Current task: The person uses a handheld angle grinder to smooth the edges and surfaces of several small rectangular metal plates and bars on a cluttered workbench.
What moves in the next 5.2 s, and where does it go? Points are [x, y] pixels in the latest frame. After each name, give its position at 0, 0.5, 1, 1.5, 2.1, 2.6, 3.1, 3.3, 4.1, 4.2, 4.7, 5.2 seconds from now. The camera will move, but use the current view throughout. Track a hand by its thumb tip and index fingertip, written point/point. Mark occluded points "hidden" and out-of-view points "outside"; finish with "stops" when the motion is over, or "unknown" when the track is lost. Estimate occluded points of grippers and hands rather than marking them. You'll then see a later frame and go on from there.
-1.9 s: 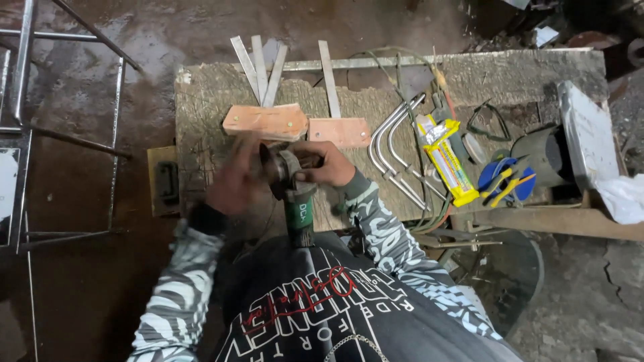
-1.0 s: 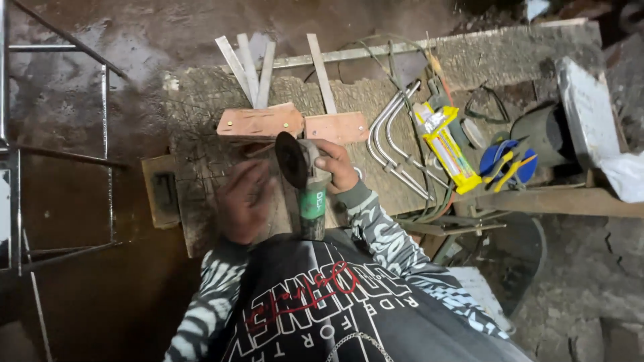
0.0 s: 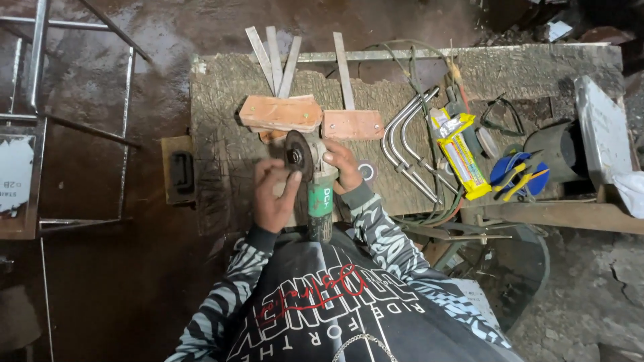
green angle grinder: [321, 193] [316, 203] [309, 209] [331, 208] [311, 198] [291, 191] [290, 187] [288, 186] [291, 191] stops
dark worn grinding disc: [298, 156] [292, 166] [278, 173] [264, 176] [264, 176] [264, 176] [264, 176] [264, 176] [264, 176] [264, 176] [264, 176] hidden
blue-backed flap disc: [487, 143] [487, 143] [487, 143] [487, 143] [487, 143] [487, 143] [487, 143] [487, 143] [401, 145] [350, 150] [291, 151] [289, 153]
left hand: [294, 172]/[287, 180] [284, 177]/[283, 172] [257, 178]/[254, 168] [275, 195]/[278, 199] [328, 212]/[317, 205] [307, 200]/[290, 202] [306, 197]/[281, 193] [305, 197]/[282, 195] [285, 208]/[277, 208] [279, 215]/[276, 212] [250, 233]/[252, 227] [264, 182]/[265, 166]
right hand: [325, 150]/[313, 137] [319, 158]/[305, 148] [310, 164]/[297, 158] [337, 176]/[335, 171] [365, 173]/[365, 172] [384, 188]/[387, 176] [444, 176]/[444, 176] [488, 161]/[495, 162] [419, 151]/[422, 152] [367, 158]/[374, 154] [297, 175]/[292, 165] [290, 186]/[305, 166]

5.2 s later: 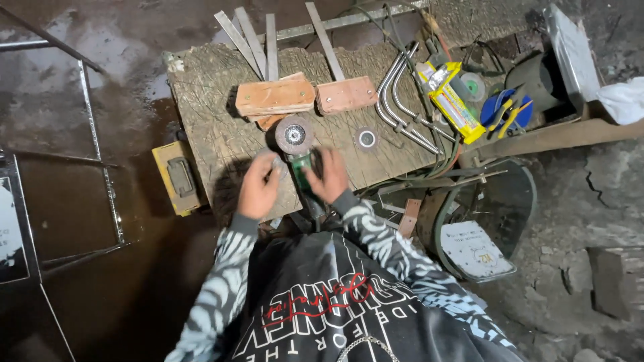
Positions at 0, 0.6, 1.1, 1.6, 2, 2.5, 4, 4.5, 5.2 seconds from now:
blue-backed flap disc: [294, 135] [289, 142] [287, 141] stops
left hand: [280, 168]/[277, 152] [286, 135]/[287, 132] [290, 145]/[287, 141] [284, 144]/[284, 140] [289, 145]/[287, 141] [284, 145]/[282, 141] [297, 152]/[281, 131] [283, 153]/[293, 134] [287, 162]/[295, 144]
right hand: [302, 166]/[312, 144] [308, 184]/[314, 151] stops

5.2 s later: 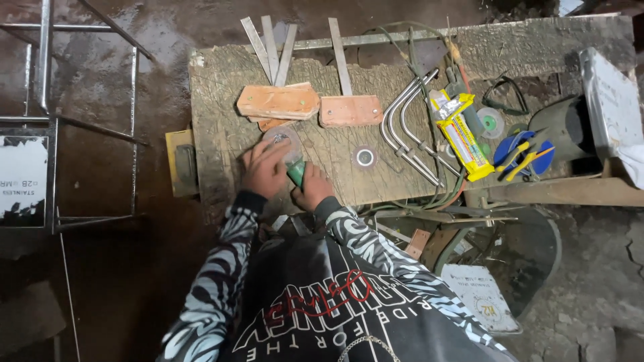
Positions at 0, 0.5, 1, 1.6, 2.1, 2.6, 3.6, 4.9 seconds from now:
green angle grinder: [297, 173] [277, 185] [288, 196] [283, 218] [304, 219] [306, 229] [302, 223] [310, 204]
blue-backed flap disc: [282, 146] [242, 162] [264, 160] [251, 194] [272, 200] [273, 197] [261, 188] [292, 167]
left hand: [278, 163]/[289, 147] [289, 173]/[278, 173] [312, 193]/[298, 192] [301, 222]/[286, 207] [317, 222]/[299, 206] [284, 217]/[258, 180] [273, 200]/[260, 189] [326, 217]/[323, 211]
right hand: [295, 190]/[307, 161] [311, 200]/[309, 180] [369, 160]/[367, 163] [273, 185]/[270, 174] [285, 202]/[274, 177] [290, 196]/[277, 175] [275, 191]/[262, 172] [340, 148]/[342, 146]

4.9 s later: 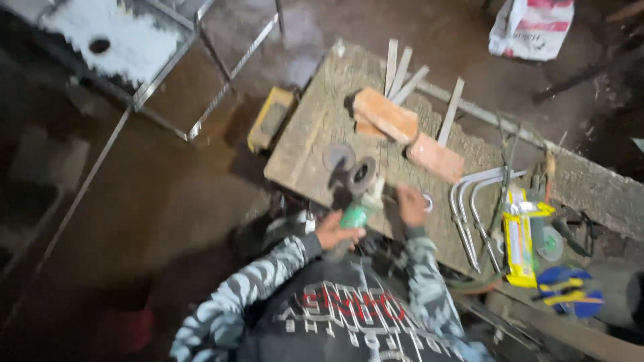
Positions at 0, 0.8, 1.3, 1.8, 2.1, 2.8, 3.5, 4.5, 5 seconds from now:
green angle grinder: [356, 214] [392, 226] [410, 272] [417, 310] [384, 323] [380, 310] [379, 281] [367, 271] [390, 265]
blue-backed flap disc: [362, 175] [443, 191] [468, 253] [440, 280] [411, 294] [391, 275] [381, 250] [372, 240] [393, 233]
wooden block with metal bar: [386, 115] [386, 115] [386, 115] [393, 112] [360, 185] [374, 184] [407, 209] [405, 204] [395, 197]
left hand: [364, 233]/[363, 227] [354, 244]/[375, 235] [365, 259]/[376, 250] [375, 131]/[377, 99] [347, 198]/[353, 161] [413, 164]/[396, 168] [421, 194]/[394, 197] [437, 186]/[415, 188] [456, 174]/[446, 177]
right hand: [401, 186]/[402, 186] [406, 212]/[400, 213] [424, 261]/[422, 259] [403, 289]/[409, 299] [380, 303]/[387, 316] [367, 291]/[377, 301] [360, 275]/[380, 277] [356, 269]/[371, 274] [379, 265]/[401, 267]

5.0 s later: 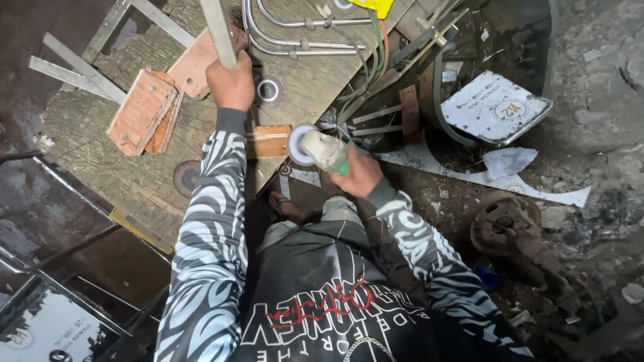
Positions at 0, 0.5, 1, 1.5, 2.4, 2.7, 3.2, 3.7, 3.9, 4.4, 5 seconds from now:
green angle grinder: [336, 160] [342, 177] [308, 178] [300, 142] [297, 129] [294, 145] [295, 109] [284, 178] [291, 198] [297, 150] [324, 198]
blue-backed flap disc: [304, 145] [312, 163] [276, 175] [265, 137] [268, 118] [265, 136] [265, 98] [253, 175] [258, 200] [266, 138] [293, 189]
wooden block with metal bar: [258, 142] [259, 150] [250, 148] [250, 147] [258, 147] [259, 147] [260, 148] [257, 148] [254, 151] [257, 151] [266, 163]
left hand: [243, 55]/[244, 72] [192, 70]/[195, 86] [112, 128]/[154, 154] [117, 121]/[153, 152] [112, 118]/[141, 148] [111, 118]/[140, 146] [110, 115]/[141, 145] [113, 115]/[146, 144] [116, 112]/[146, 138] [114, 109]/[150, 139] [129, 118]/[149, 144]
right hand: [332, 174]/[342, 146] [336, 191]/[349, 169] [311, 201]/[314, 165] [291, 166]/[303, 134] [291, 150]/[306, 119] [293, 159]/[302, 128] [290, 129]/[304, 102] [288, 197]/[293, 162] [294, 213]/[293, 180] [289, 171]/[301, 142] [324, 216]/[331, 187]

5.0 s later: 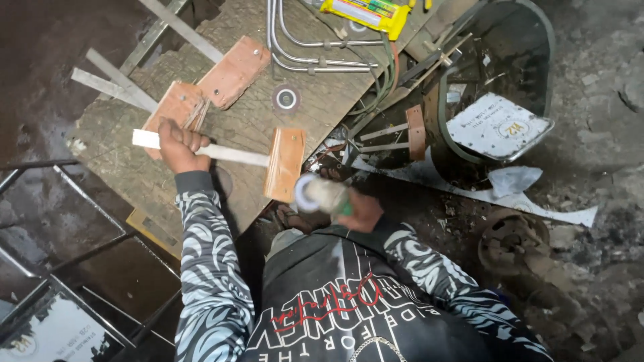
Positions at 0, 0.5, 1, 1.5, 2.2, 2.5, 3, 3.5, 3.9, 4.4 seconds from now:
green angle grinder: [337, 201] [348, 162] [329, 228] [348, 172] [337, 219] [361, 177] [349, 221] [351, 184] [343, 231] [380, 200]
blue-backed flap disc: [307, 192] [325, 154] [301, 220] [321, 160] [308, 213] [336, 162] [321, 214] [325, 171] [318, 223] [363, 179]
wooden block with metal bar: [284, 164] [293, 169] [295, 166] [293, 169] [291, 169] [304, 174] [303, 174] [299, 176] [299, 177] [304, 168]
left hand: [161, 117]/[176, 142] [188, 126]/[194, 138] [189, 136]/[193, 148] [191, 141]/[195, 151] [188, 138]/[197, 154] [210, 146]/[215, 157] [209, 145]/[212, 156] [208, 146]/[210, 155] [207, 144]/[210, 155] [283, 73]/[286, 87]
right hand: [336, 219]/[344, 190] [347, 181]/[361, 153] [330, 240]/[336, 214] [338, 190]/[349, 171] [331, 237]/[341, 209] [346, 190]/[354, 173] [336, 233]/[343, 210] [334, 199]/[346, 180] [328, 242]/[330, 218] [367, 207]/[369, 197]

